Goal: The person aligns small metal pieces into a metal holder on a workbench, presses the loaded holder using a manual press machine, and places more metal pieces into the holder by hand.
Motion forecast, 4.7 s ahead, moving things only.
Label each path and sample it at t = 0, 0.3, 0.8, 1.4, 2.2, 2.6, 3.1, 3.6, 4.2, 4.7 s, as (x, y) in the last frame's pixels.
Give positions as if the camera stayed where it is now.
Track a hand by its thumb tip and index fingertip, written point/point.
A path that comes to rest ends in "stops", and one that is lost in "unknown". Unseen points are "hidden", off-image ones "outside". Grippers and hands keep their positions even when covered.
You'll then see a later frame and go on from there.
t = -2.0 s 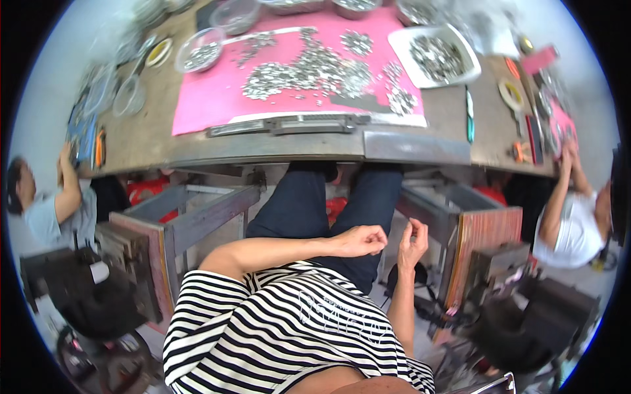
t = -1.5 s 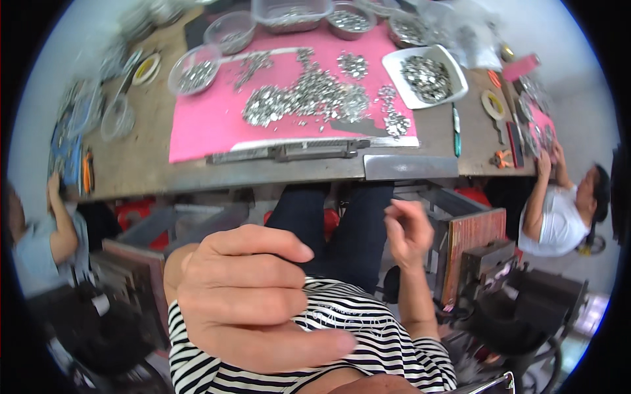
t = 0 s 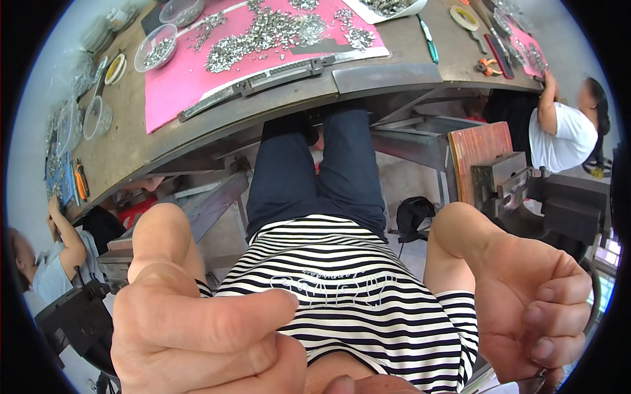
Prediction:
left hand: (307, 368)/(261, 361) (251, 376)/(239, 344) unknown

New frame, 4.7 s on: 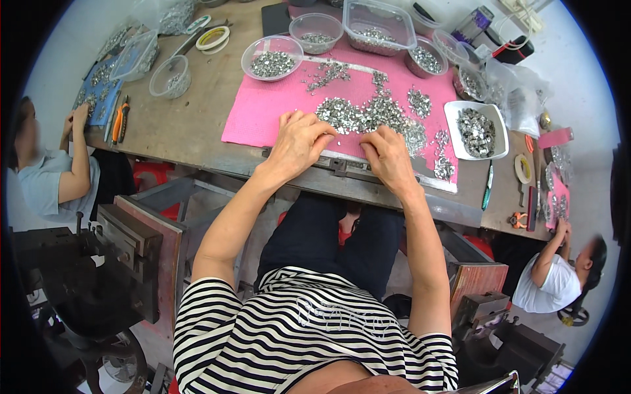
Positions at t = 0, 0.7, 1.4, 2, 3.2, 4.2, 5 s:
left hand: (330, 140)/(333, 136) (335, 145)/(335, 141) (361, 167)/(365, 161) (346, 166)/(345, 145) (347, 153)/(348, 150) (335, 140)/(336, 136) (335, 139)/(336, 134)
right hand: (365, 144)/(364, 140) (373, 147)/(374, 144) (378, 172)/(380, 166) (372, 150)/(372, 146) (382, 155)/(384, 152) (381, 162)/(381, 157) (381, 157)/(384, 154)

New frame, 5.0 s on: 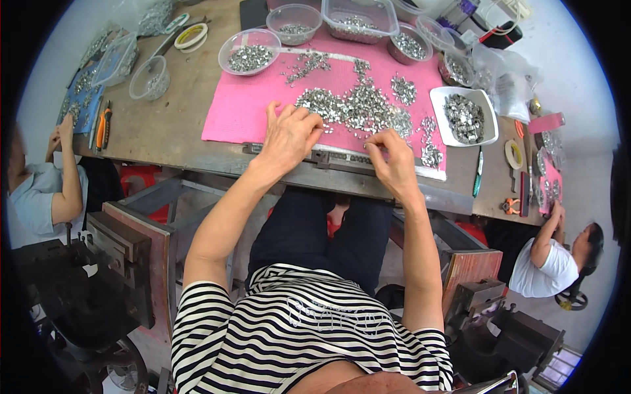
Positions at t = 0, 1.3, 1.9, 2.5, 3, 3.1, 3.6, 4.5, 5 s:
left hand: (320, 130)/(319, 125) (351, 151)/(357, 147) (324, 130)/(322, 127) (368, 165)/(369, 160) (358, 159)/(358, 151) (357, 160)/(357, 149) (331, 171)/(326, 146) (351, 137)/(350, 133) (348, 136)/(345, 133)
right hand: (367, 147)/(370, 144) (379, 163)/(388, 156) (392, 162)/(397, 156) (394, 160)/(396, 156) (382, 163)/(386, 157) (384, 164)/(388, 157) (381, 174)/(392, 160) (381, 142)/(384, 140) (369, 158)/(371, 153)

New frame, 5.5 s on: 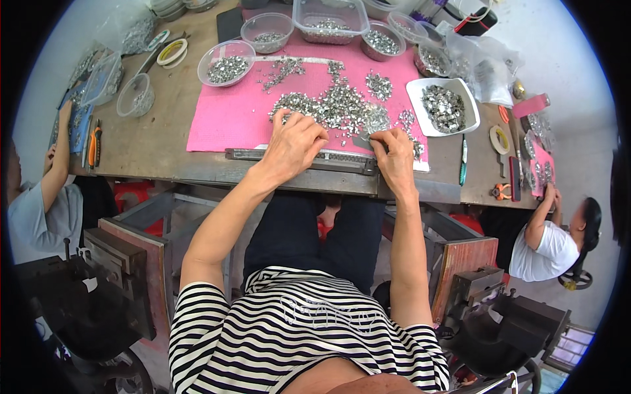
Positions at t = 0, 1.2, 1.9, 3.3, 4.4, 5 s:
left hand: (322, 143)/(321, 140) (338, 157)/(332, 141) (332, 156)/(330, 152) (331, 137)/(327, 135) (346, 145)/(341, 137) (330, 132)/(330, 128)
right hand: (373, 142)/(375, 138) (366, 136)/(363, 128) (365, 141)/(364, 133) (356, 141)/(357, 138) (357, 136)/(353, 123) (366, 143)/(366, 136)

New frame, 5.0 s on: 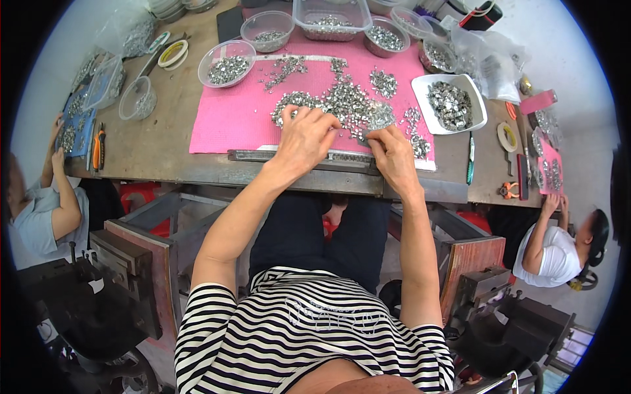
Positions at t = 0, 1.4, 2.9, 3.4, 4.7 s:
long metal holder: (305, 159) (305, 159) (305, 159) (348, 162) (346, 163)
left hand: (334, 131)/(334, 127) (351, 157)/(349, 151) (255, 163)/(246, 147) (348, 170)/(351, 151) (344, 172)/(349, 155)
right hand: (371, 142)/(371, 135) (361, 140)/(365, 138) (366, 157)/(375, 150) (386, 167)/(390, 156) (388, 151)/(391, 151)

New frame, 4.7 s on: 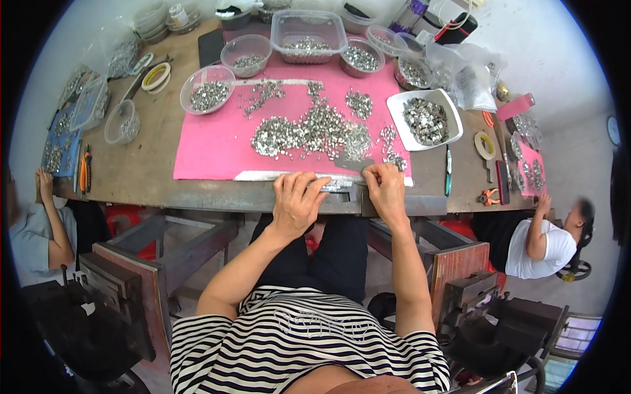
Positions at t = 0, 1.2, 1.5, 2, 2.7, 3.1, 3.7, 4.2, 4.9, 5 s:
long metal holder: (323, 185) (319, 186) (317, 186) (317, 186) (317, 187) (317, 188) (305, 187) stops
right hand: (364, 170)/(367, 170) (345, 187)/(347, 183) (345, 192)/(342, 185) (349, 177)/(349, 172) (334, 98)/(338, 96) (324, 90)/(329, 89) (331, 91)/(331, 89) (354, 159)/(351, 153) (341, 184)/(340, 180) (341, 184)/(339, 180)

